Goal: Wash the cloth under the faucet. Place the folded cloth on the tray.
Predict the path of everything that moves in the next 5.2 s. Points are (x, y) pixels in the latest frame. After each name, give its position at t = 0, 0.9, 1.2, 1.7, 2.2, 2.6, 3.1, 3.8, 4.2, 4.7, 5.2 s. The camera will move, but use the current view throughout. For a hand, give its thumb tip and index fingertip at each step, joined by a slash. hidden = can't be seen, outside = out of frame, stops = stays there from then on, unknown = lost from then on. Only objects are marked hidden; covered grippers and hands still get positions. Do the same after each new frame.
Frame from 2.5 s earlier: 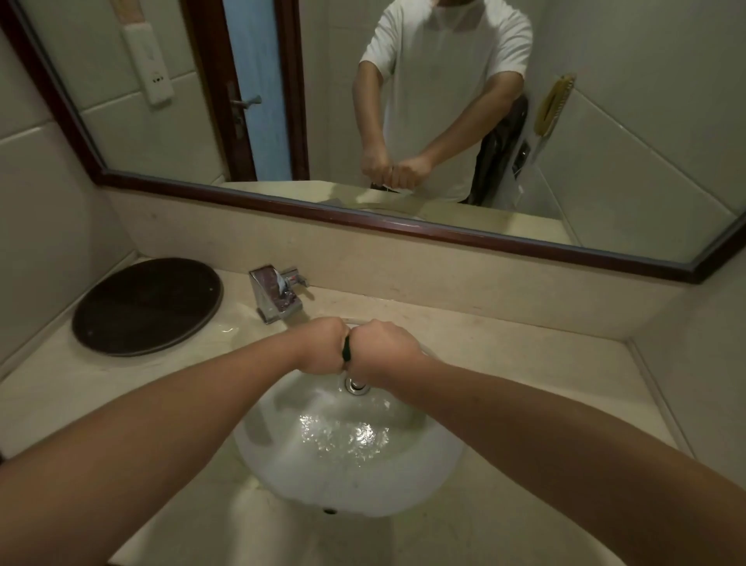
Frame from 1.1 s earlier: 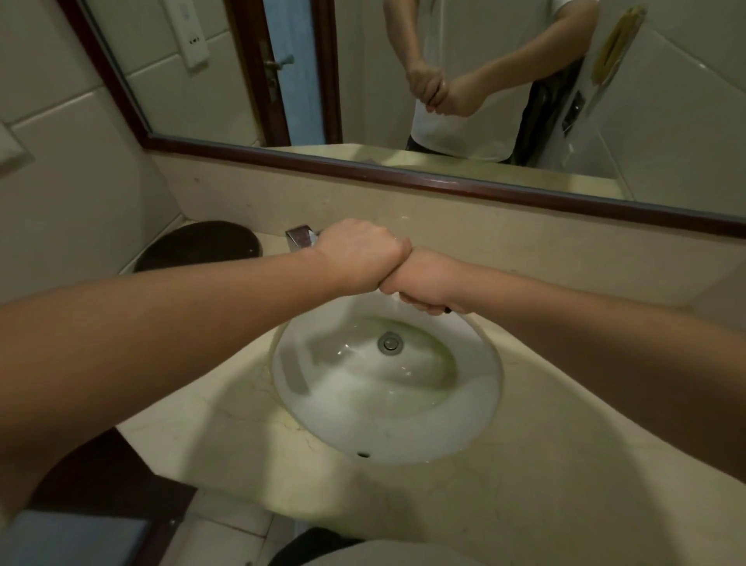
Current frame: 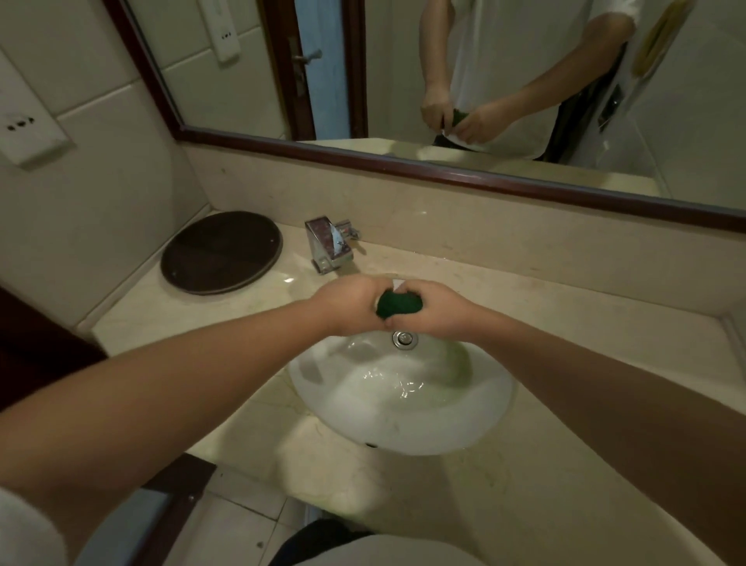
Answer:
dark green cloth: (399, 303) (385, 289) (305, 296) (218, 217) (180, 264) (166, 219) (148, 275) (164, 275) (165, 285) (132, 264) (130, 227)
left hand: (396, 324)/(386, 305) (348, 244)/(359, 221) (311, 234)/(312, 230) (192, 190)/(182, 187) (98, 155)/(87, 151) (73, 166)/(63, 150) (155, 212)/(149, 181) (168, 220)/(181, 191) (170, 223)/(180, 173) (110, 185)/(98, 132) (77, 176)/(76, 148)
right hand: (385, 322)/(392, 309) (362, 207)/(341, 216) (358, 205)/(332, 202) (273, 189)/(296, 199) (257, 247)/(276, 259) (293, 229)/(294, 233) (187, 233)/(157, 214) (175, 207)/(168, 214) (171, 213)/(182, 212) (188, 249)/(196, 273) (222, 225)/(232, 224)

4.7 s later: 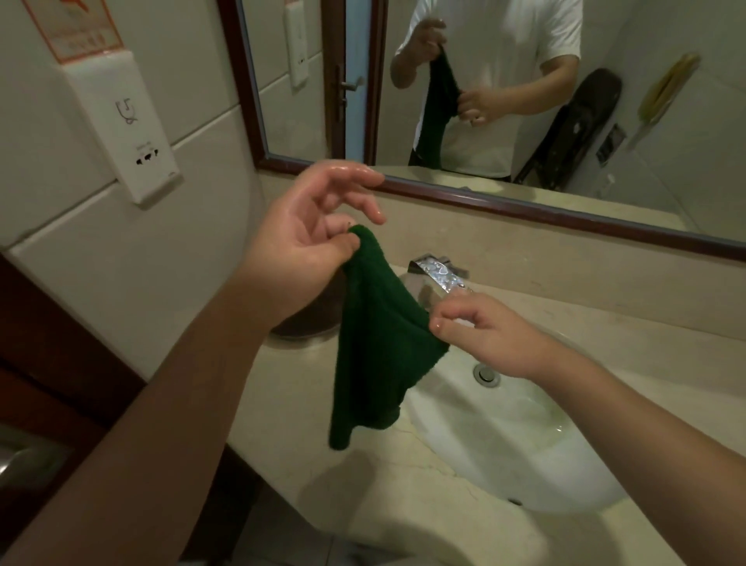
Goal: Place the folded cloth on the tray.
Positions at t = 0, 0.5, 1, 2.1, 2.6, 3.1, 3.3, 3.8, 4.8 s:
dark green cloth: (379, 338) (351, 291) (355, 314) (369, 276) (349, 406) (351, 411) (353, 411) (352, 406) (311, 434)
left hand: (352, 247)/(378, 193) (297, 233)/(322, 205) (285, 227)/(307, 205) (295, 213)/(300, 197) (270, 436)/(283, 425) (303, 371)/(309, 358) (304, 374)/(303, 355) (330, 471)/(331, 438) (284, 455)/(293, 452)
right hand: (427, 317)/(437, 344) (444, 286)/(458, 285) (455, 271)/(470, 278) (442, 220)/(450, 227) (418, 437)/(431, 437) (407, 372)/(418, 385) (406, 383)/(415, 377) (384, 462)/(386, 459) (338, 408)/(331, 402)

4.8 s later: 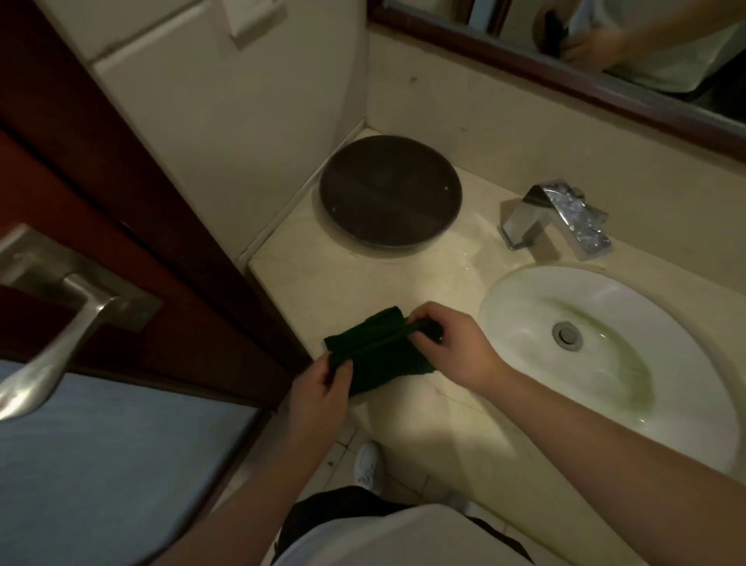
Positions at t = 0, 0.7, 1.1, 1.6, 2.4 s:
dark green cloth: (380, 350) (376, 360) (405, 356) (429, 236) (406, 214)
left hand: (349, 362)/(360, 363) (352, 362)/(335, 354) (380, 349)/(370, 337) (390, 223)/(380, 211) (410, 241)/(403, 213)
right hand: (412, 333)/(406, 324) (397, 336)/(396, 327) (436, 334)/(433, 330) (461, 206)/(458, 200) (422, 236)/(419, 219)

